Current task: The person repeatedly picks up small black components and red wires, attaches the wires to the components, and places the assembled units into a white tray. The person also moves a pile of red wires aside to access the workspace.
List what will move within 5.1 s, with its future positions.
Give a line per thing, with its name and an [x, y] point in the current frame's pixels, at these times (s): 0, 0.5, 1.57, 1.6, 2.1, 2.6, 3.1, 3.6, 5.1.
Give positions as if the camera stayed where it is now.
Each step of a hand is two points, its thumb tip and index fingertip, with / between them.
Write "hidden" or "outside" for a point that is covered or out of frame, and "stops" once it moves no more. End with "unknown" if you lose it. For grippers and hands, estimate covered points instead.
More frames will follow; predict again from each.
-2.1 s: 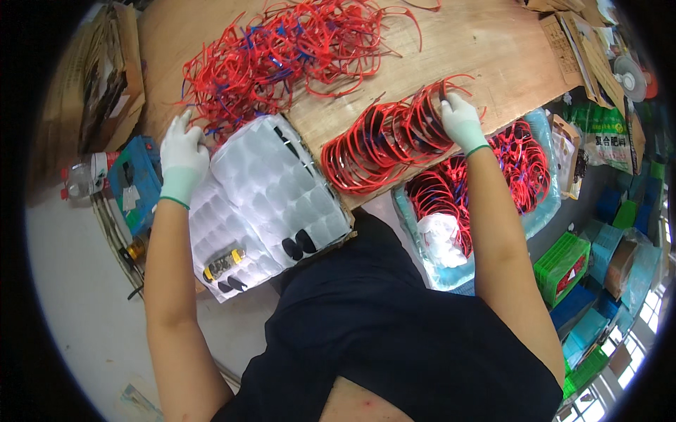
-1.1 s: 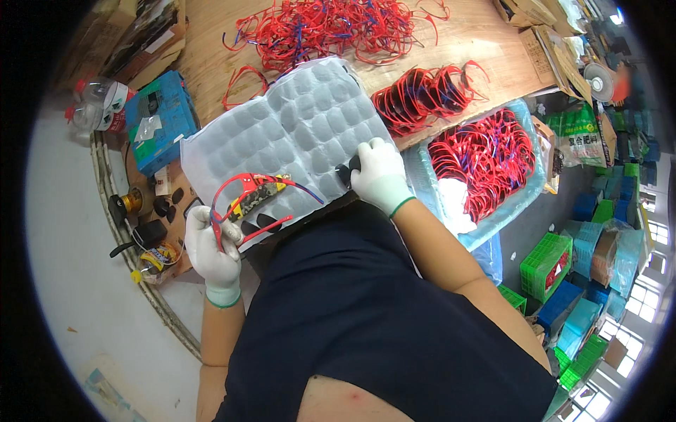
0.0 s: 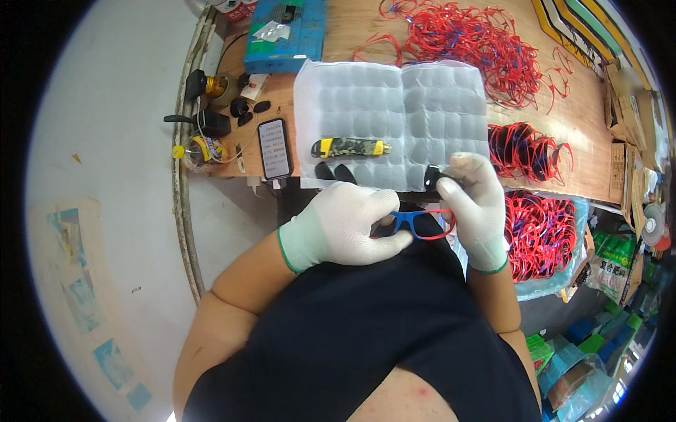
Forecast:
red and blue sunglasses frame: [410, 223] [386, 164] [348, 176] [349, 184] [410, 194] [422, 196] [402, 199] [366, 241] [411, 192]
dark sunglass lens: [432, 178] [448, 174] [391, 198] [382, 199] [419, 196] [426, 200] [406, 205] [382, 248] hidden
dark sunglass lens: [444, 179] [437, 137] stops
dark sunglass lens: [344, 174] [344, 174] [344, 174] [344, 174] [344, 174] [344, 174] [344, 174] [344, 174] [405, 196]
left hand: [398, 239]/[381, 223] [391, 178]/[391, 160] [342, 200]/[352, 181] [346, 207]/[355, 185] [409, 214]/[408, 214] [409, 212]/[402, 214] [393, 224]/[406, 190] [341, 219]/[344, 210] [386, 187]/[400, 181]
right hand: [442, 182]/[449, 159] [446, 150]/[450, 133] [410, 199]/[415, 173] [399, 202]/[402, 176] [433, 185]/[414, 192] [439, 192]/[420, 203] [406, 211]/[404, 224] [374, 257]/[382, 239] [412, 214]/[405, 221]

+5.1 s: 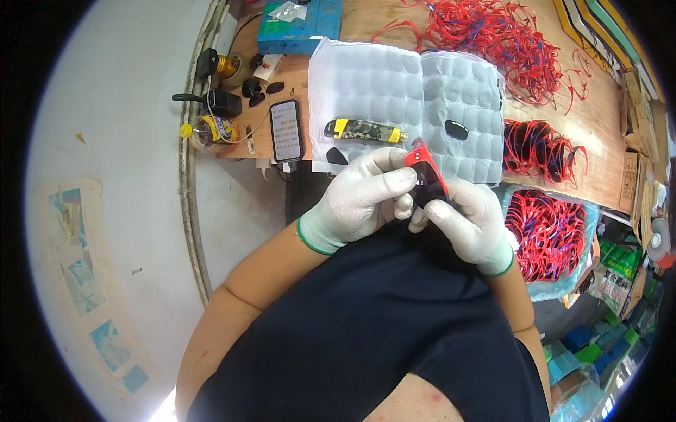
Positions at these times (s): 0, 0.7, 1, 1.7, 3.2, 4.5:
red and blue sunglasses frame: [431, 181] [388, 182] [385, 184] [392, 186] [577, 159] [563, 158]
dark sunglass lens: [425, 185] [376, 183] [377, 193] [384, 179] hidden hidden
left hand: [406, 174]/[420, 168] [366, 160]/[382, 165] [366, 181]/[374, 176] [381, 189]/[384, 200] [442, 162]/[448, 164] [395, 55]/[387, 56]
right hand: [430, 205]/[421, 212] [389, 204]/[388, 194] [387, 213]/[386, 199] [390, 207]/[393, 197] [569, 151]/[570, 159] [563, 164]/[570, 161]

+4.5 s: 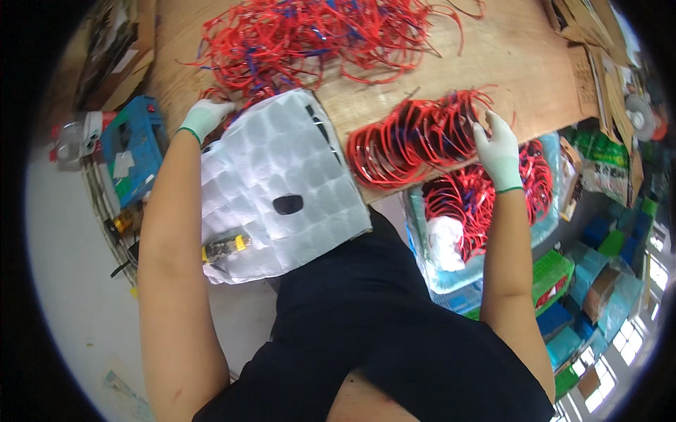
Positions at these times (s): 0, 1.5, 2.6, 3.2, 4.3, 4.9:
red and blue sunglasses frame: [214, 100] [175, 330] [242, 352] [237, 344] [228, 344] [237, 312]
dark sunglass lens: [287, 204] [251, 290] [254, 338] [250, 336] [230, 330] [258, 318]
dark sunglass lens: [217, 273] [217, 273] [217, 273] [217, 273] [217, 273] [224, 260]
left hand: [230, 113]/[228, 116] [160, 302]/[164, 292] [261, 347]/[255, 335] [252, 345]/[255, 335] [237, 338]/[231, 322] [231, 262]/[215, 255]
right hand: [477, 124]/[488, 112] [261, 289]/[259, 270] [261, 337]/[257, 318] [255, 330]/[260, 327] [240, 344]/[249, 335] [278, 328]/[257, 310]

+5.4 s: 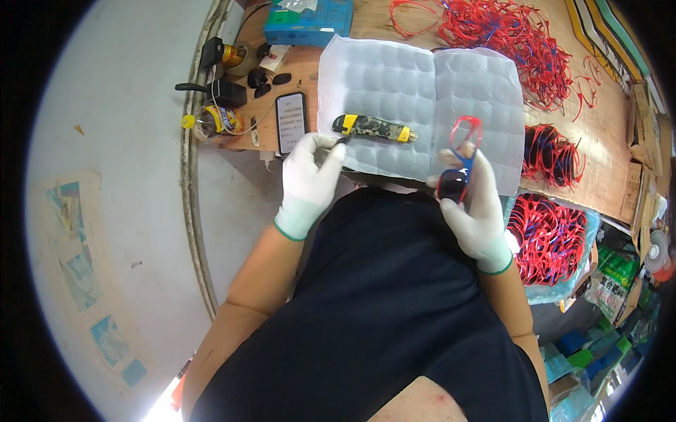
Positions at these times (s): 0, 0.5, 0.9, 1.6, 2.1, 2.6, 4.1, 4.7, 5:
red and blue sunglasses frame: [462, 160] [432, 188] [419, 188] [413, 177] [459, 191] [540, 185] [597, 165] [581, 163] hidden
dark sunglass lens: [340, 141] [423, 191] [412, 196] [408, 191] [459, 188] [528, 178] hidden hidden hidden
yellow camouflage utility knife: [374, 129] [374, 129] [374, 129] [374, 129] [374, 129] [374, 129] hidden [395, 124] [395, 123]
left hand: [340, 148]/[334, 143] [409, 174]/[421, 168] [403, 170]/[415, 178] [396, 180]/[402, 177] [449, 203]/[445, 207] [532, 189]/[522, 191] [461, 130]/[452, 122] [380, 130]/[373, 100] [377, 146]/[385, 120]
right hand: [448, 201]/[464, 145] [428, 214]/[420, 198] [420, 216]/[409, 206] [404, 210]/[405, 196] [443, 216]/[447, 202] [535, 206]/[541, 204] [593, 167]/[591, 172] [574, 171]/[579, 163] [486, 187]/[500, 154]

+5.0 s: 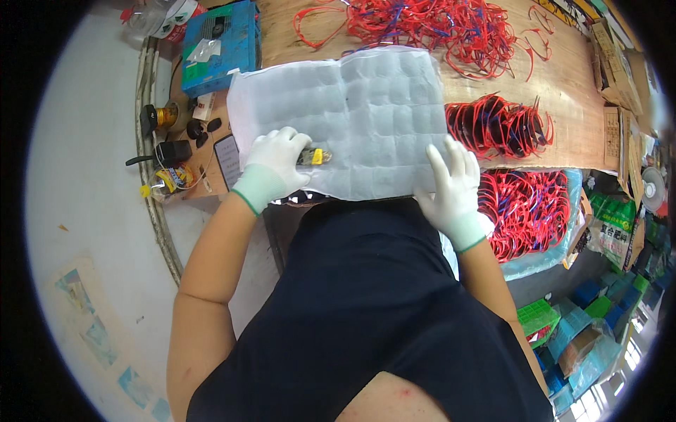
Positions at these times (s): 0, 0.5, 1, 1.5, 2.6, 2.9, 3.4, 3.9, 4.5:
yellow camouflage utility knife: [300, 157] [302, 157] [306, 156] [300, 136] [308, 175] [295, 180] stops
white tissue sheet: [343, 124] [341, 126] [337, 125] [336, 121] [335, 108] [331, 111] [331, 109] [355, 101] [387, 102]
left hand: [303, 174]/[306, 146] [303, 166]/[306, 148] [305, 162]/[311, 146] [306, 146]/[312, 124] [311, 187]/[313, 165] [315, 190]/[308, 170] [267, 147]/[263, 122] [357, 188]/[351, 120] [365, 164]/[380, 136]
right hand: [425, 186]/[430, 149] [411, 181]/[429, 204] [382, 184]/[402, 171] [371, 187]/[365, 175] [374, 156]/[378, 148] [373, 164]/[374, 151] [396, 169]/[397, 132] [365, 165]/[357, 143] [391, 90]/[431, 58]

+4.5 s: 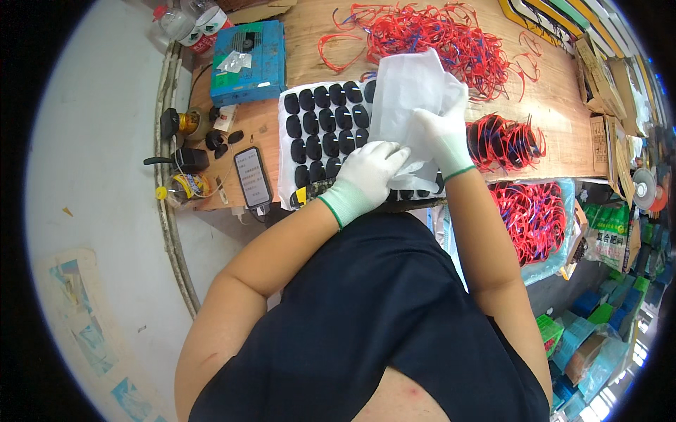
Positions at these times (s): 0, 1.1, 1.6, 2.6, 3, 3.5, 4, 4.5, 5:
white tissue sheet: [414, 116] [464, 255] [458, 250] [453, 258] stops
nested stack of red sunglasses: [504, 142] hidden hidden [501, 147] [502, 151] [519, 156] [514, 153] [534, 208] [487, 224]
left hand: [390, 173]/[404, 149] [437, 239]/[457, 220] [441, 212]/[450, 190] [486, 139]/[470, 112] [484, 132]/[473, 118] [498, 124]/[484, 100] [478, 143]/[481, 129] [507, 192]/[505, 176] [474, 203]/[477, 179]
right hand: [416, 107]/[446, 82] [459, 265]/[466, 252] [450, 264]/[450, 260] [516, 147]/[519, 140] [514, 147]/[513, 152] [525, 159]/[521, 165] [518, 155]/[521, 164] [532, 226]/[537, 220] [483, 231]/[476, 246]

